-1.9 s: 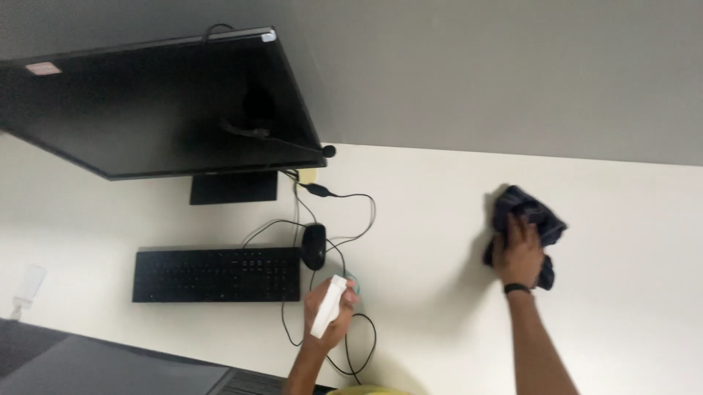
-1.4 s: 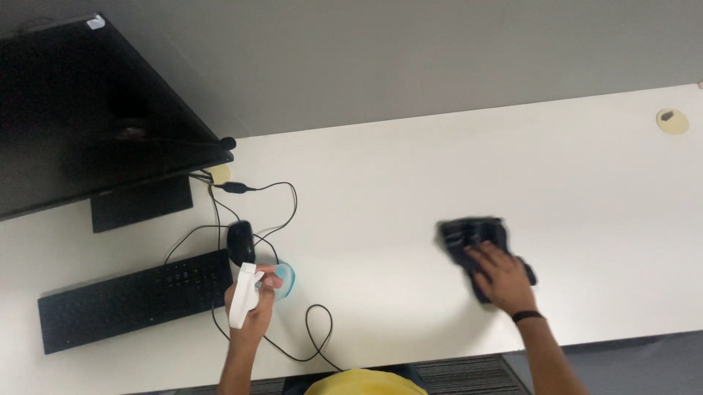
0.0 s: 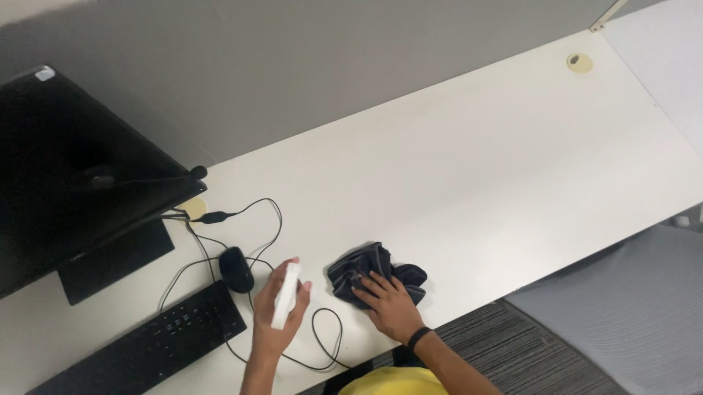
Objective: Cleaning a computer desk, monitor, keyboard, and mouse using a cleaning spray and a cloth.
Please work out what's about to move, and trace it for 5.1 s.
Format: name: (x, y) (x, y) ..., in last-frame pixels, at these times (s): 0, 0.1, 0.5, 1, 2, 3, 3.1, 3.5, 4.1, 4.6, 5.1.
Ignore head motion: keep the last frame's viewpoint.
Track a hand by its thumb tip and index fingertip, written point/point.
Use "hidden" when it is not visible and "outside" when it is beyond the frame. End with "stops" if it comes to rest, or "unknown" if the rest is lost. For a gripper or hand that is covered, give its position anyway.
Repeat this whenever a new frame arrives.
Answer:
dark blue cloth: (370, 274) (368, 276) (383, 288) (368, 293) (340, 218) (316, 199) (333, 176) (468, 99) (446, 169) (318, 248) (466, 214)
clear spray bottle with white trigger: (282, 294) (296, 296) (352, 275) (357, 256) (304, 274) (281, 299) (279, 303) (288, 295) (292, 303) (284, 332) (286, 312)
left hand: (308, 286)/(299, 269) (335, 287)/(326, 269) (395, 260)/(381, 253) (395, 247)/(387, 241) (299, 266)/(297, 255) (274, 295)/(274, 288) (268, 300)/(268, 294) (280, 293)/(280, 282) (290, 295)/(289, 287) (283, 324)/(282, 318) (292, 301)/(293, 296)
right hand: (369, 312)/(357, 289) (368, 317)/(354, 293) (369, 323)/(353, 305) (380, 325)/(359, 312) (344, 250)/(332, 231) (332, 223)/(316, 212) (347, 198)/(332, 187) (454, 119)/(454, 100) (451, 189)/(441, 172) (335, 281)/(316, 271) (443, 241)/(443, 219)

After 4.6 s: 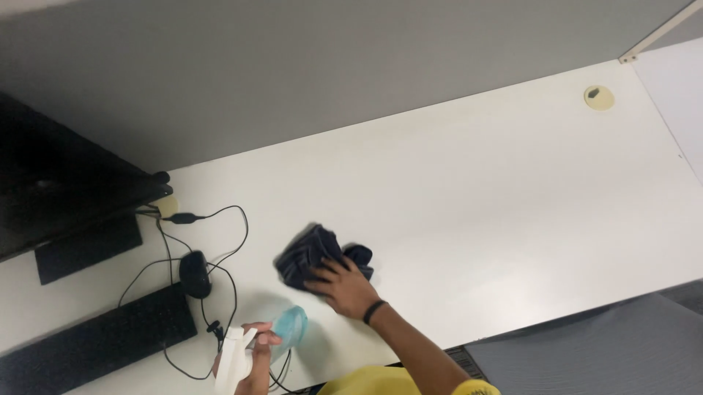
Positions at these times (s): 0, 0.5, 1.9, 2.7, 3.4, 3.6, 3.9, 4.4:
dark blue cloth: (319, 259) (482, 252) (508, 253) (480, 208) (471, 216) (559, 194) (433, 211) (408, 204)
clear spray bottle with white trigger: (264, 342) (265, 327) (286, 328) (338, 320) (301, 319) (309, 335) (323, 332) (372, 338)
left hand: (264, 334)/(264, 327) (272, 318)/(275, 312) (296, 316)/(296, 305) (348, 314)/(341, 300) (296, 314)/(298, 311) (306, 325)/(306, 327) (324, 332)/(323, 321) (384, 337)/(385, 322)
right hand: (329, 296)/(312, 282) (451, 275)/(455, 252) (496, 278)/(494, 254) (484, 236)/(478, 215) (480, 246)/(469, 228) (537, 222)/(535, 201) (431, 243)/(425, 222) (417, 235)/(402, 216)

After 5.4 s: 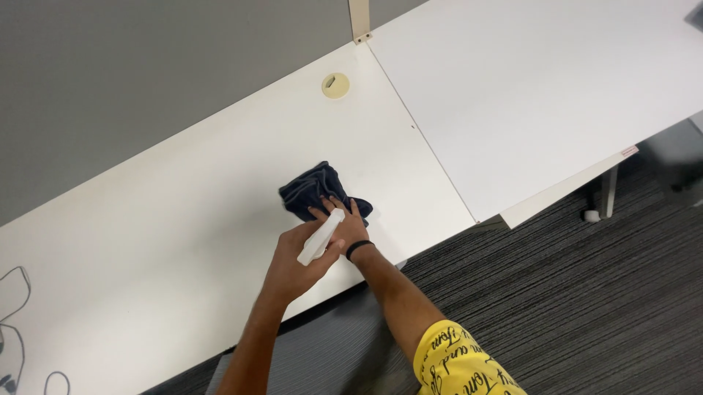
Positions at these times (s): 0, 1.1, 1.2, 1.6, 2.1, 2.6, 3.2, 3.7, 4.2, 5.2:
dark blue cloth: (320, 194) (328, 182) (298, 244) (336, 221) (202, 212) (296, 110) (287, 139) (265, 281) (264, 313) (357, 300)
clear spray bottle with white trigger: (308, 246) (220, 308) (201, 318) (182, 341) (163, 347) (140, 356) (138, 358) (144, 350) (161, 345) (297, 285)
left hand: (342, 242)/(336, 230) (219, 302)/(217, 286) (200, 311)/(198, 294) (177, 334)/(175, 320) (163, 341)/(161, 330) (139, 348)/(133, 338) (133, 350)/(129, 337) (137, 342)/(139, 332) (175, 326)/(167, 310) (340, 289)/(333, 278)
right hand: (314, 240)/(312, 208) (328, 221)/(320, 204) (312, 280)/(300, 265) (345, 262)/(333, 246) (219, 241)/(202, 228) (286, 133)/(287, 114) (292, 173)/(286, 156) (288, 305)/(269, 292) (285, 342)/(269, 331) (363, 340)/(346, 321)

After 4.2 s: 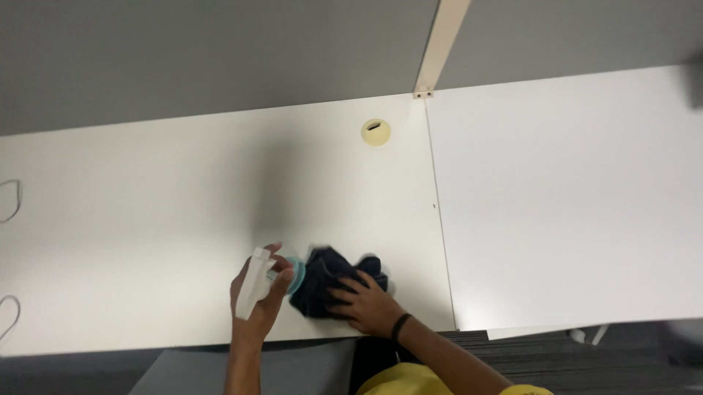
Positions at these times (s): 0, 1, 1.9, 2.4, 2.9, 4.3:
dark blue cloth: (333, 282) (426, 293) (442, 240) (463, 194) (471, 278) (383, 128)
clear spray bottle with white trigger: (269, 280) (403, 258) (335, 251) (319, 261) (318, 265) (276, 268)
left hand: (286, 266)/(278, 250) (446, 273)/(434, 262) (337, 245)/(344, 236) (323, 253)/(328, 249) (323, 259)/(327, 255) (270, 265)/(273, 252)
right hand: (348, 315)/(334, 301) (425, 333)/(412, 310) (454, 276)/(443, 253) (434, 210)/(436, 194) (469, 314)/(464, 295) (382, 157)/(374, 139)

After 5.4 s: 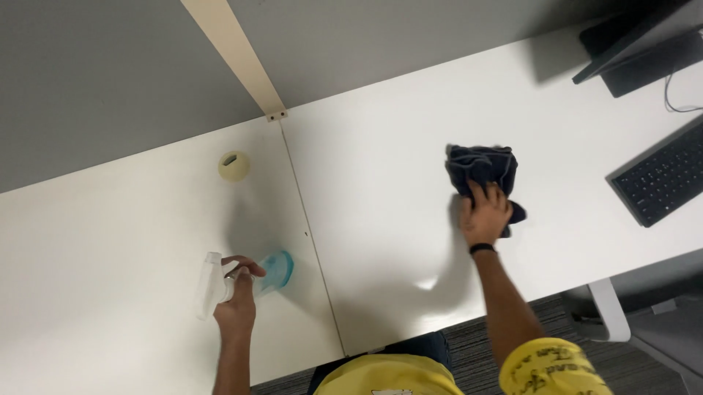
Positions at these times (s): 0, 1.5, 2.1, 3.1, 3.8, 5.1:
dark blue cloth: (483, 180) (461, 230) (466, 231) (524, 215) (434, 256) (435, 135)
clear spray bottle with white trigger: (247, 279) (265, 257) (268, 254) (377, 251) (386, 240) (270, 263)
left hand: (243, 271)/(245, 261) (269, 246)/(271, 242) (270, 244)/(274, 240) (412, 257)/(397, 253) (425, 247)/(410, 237) (271, 258)/(276, 254)
right hand: (461, 202)/(466, 184) (435, 258)/(436, 241) (457, 265)/(455, 251) (517, 247)/(514, 231) (440, 292)/(432, 281) (410, 155)/(413, 143)

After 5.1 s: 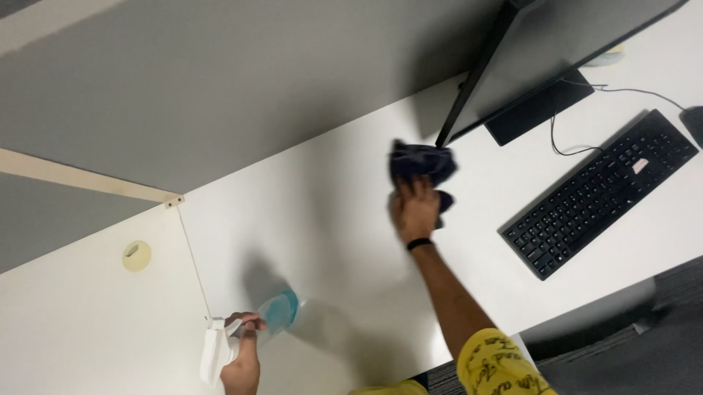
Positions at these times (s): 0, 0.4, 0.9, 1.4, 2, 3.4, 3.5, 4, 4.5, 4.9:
dark blue cloth: (421, 174) (320, 185) (459, 155) (461, 200) (415, 274) (462, 267) (439, 274) (439, 264) (414, 296) (393, 307)
clear spray bottle with white trigger: (250, 328) (244, 339) (235, 334) (245, 325) (278, 310) (317, 324) (327, 317) (304, 312) (246, 333) (246, 333)
left hand: (252, 322)/(257, 318) (238, 338)/(246, 334) (232, 336)/(238, 330) (243, 318)/(249, 312) (274, 303)/(279, 297) (315, 311)/(320, 312) (322, 302)/(327, 304) (309, 294)/(313, 297) (306, 358)/(304, 349) (392, 322)/(381, 305)
right hand: (395, 197)/(399, 183) (330, 214)/(320, 200) (427, 175)/(436, 161) (454, 229)/(452, 212) (436, 306)/(424, 293) (445, 304)/(444, 287) (432, 310)/(429, 294) (441, 304)/(431, 284) (440, 306)/(430, 275) (415, 307)/(415, 289)

